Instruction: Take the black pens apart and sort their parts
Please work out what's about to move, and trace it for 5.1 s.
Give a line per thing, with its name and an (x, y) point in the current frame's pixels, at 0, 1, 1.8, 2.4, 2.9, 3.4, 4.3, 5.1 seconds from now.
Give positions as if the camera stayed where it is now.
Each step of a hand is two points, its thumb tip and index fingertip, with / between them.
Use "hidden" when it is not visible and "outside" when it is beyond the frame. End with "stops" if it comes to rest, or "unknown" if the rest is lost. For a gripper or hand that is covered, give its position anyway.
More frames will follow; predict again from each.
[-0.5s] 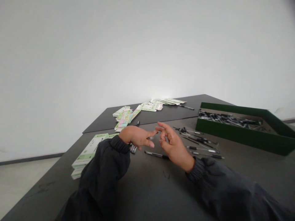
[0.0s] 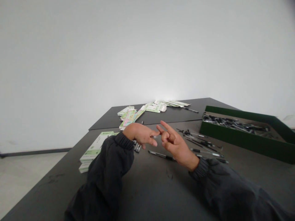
left hand: (157, 147)/(158, 140) (155, 148)/(158, 146) (155, 149)/(159, 148) (154, 151)/(157, 149) (156, 149)/(158, 148) (156, 149)/(160, 147) stops

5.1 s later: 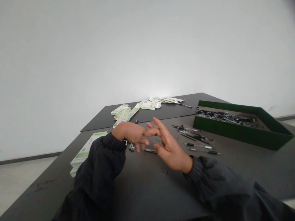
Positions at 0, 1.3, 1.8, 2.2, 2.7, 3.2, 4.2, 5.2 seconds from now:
clear plastic pen cap: (144, 137) (154, 129) (158, 127) (155, 125) (149, 136) (164, 137) hidden (170, 142)
left hand: (149, 145)/(153, 144) (151, 146)/(152, 135) (152, 148)/(152, 142) (155, 152)/(156, 146) (152, 151)/(151, 153) (149, 150)/(151, 139) (152, 155)/(155, 145) (153, 155)/(157, 154)
right hand: (154, 145)/(155, 120) (157, 124)/(158, 132) (159, 123)/(159, 130) (159, 125)/(159, 126) (157, 136)/(152, 133) (168, 136)/(164, 136) (172, 147)/(170, 146) unknown

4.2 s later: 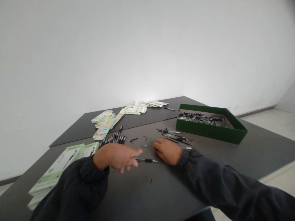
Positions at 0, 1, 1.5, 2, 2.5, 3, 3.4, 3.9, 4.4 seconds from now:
left hand: (137, 165)/(142, 152) (139, 164)/(144, 162) (138, 170)/(147, 163) (137, 172)/(145, 174) (133, 170)/(143, 167) (139, 175)/(143, 174) (140, 174)/(146, 176) (136, 175)/(144, 172) (138, 173)/(146, 173)

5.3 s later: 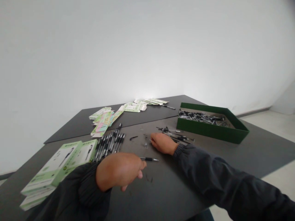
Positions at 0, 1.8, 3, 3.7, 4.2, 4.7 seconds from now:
clear plastic pen cap: hidden (134, 144) (133, 141) (129, 143) (127, 142) hidden
right hand: (153, 139)/(153, 140) (138, 144)/(134, 144) (138, 145)/(137, 127) (140, 148)/(138, 121) (138, 152)/(134, 125) (138, 152)/(132, 130)

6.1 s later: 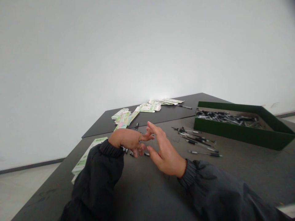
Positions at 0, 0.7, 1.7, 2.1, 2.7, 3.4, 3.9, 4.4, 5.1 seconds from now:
left hand: (147, 152)/(148, 153) (147, 152)/(150, 152) (147, 152)/(147, 151) (148, 151)/(149, 149) (148, 151)/(151, 148) (149, 151)/(148, 149) (148, 150)/(151, 149) (148, 150)/(151, 147) (148, 150)/(149, 149)

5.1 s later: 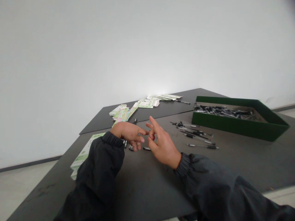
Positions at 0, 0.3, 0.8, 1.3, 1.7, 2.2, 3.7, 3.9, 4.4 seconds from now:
right hand: (151, 139)/(149, 117) (149, 142)/(149, 117) (151, 140)/(146, 120) (147, 142)/(147, 118) (151, 139)/(146, 121) (148, 141)/(146, 119) (148, 143)/(146, 120) (149, 141)/(144, 126) (151, 142)/(150, 116)

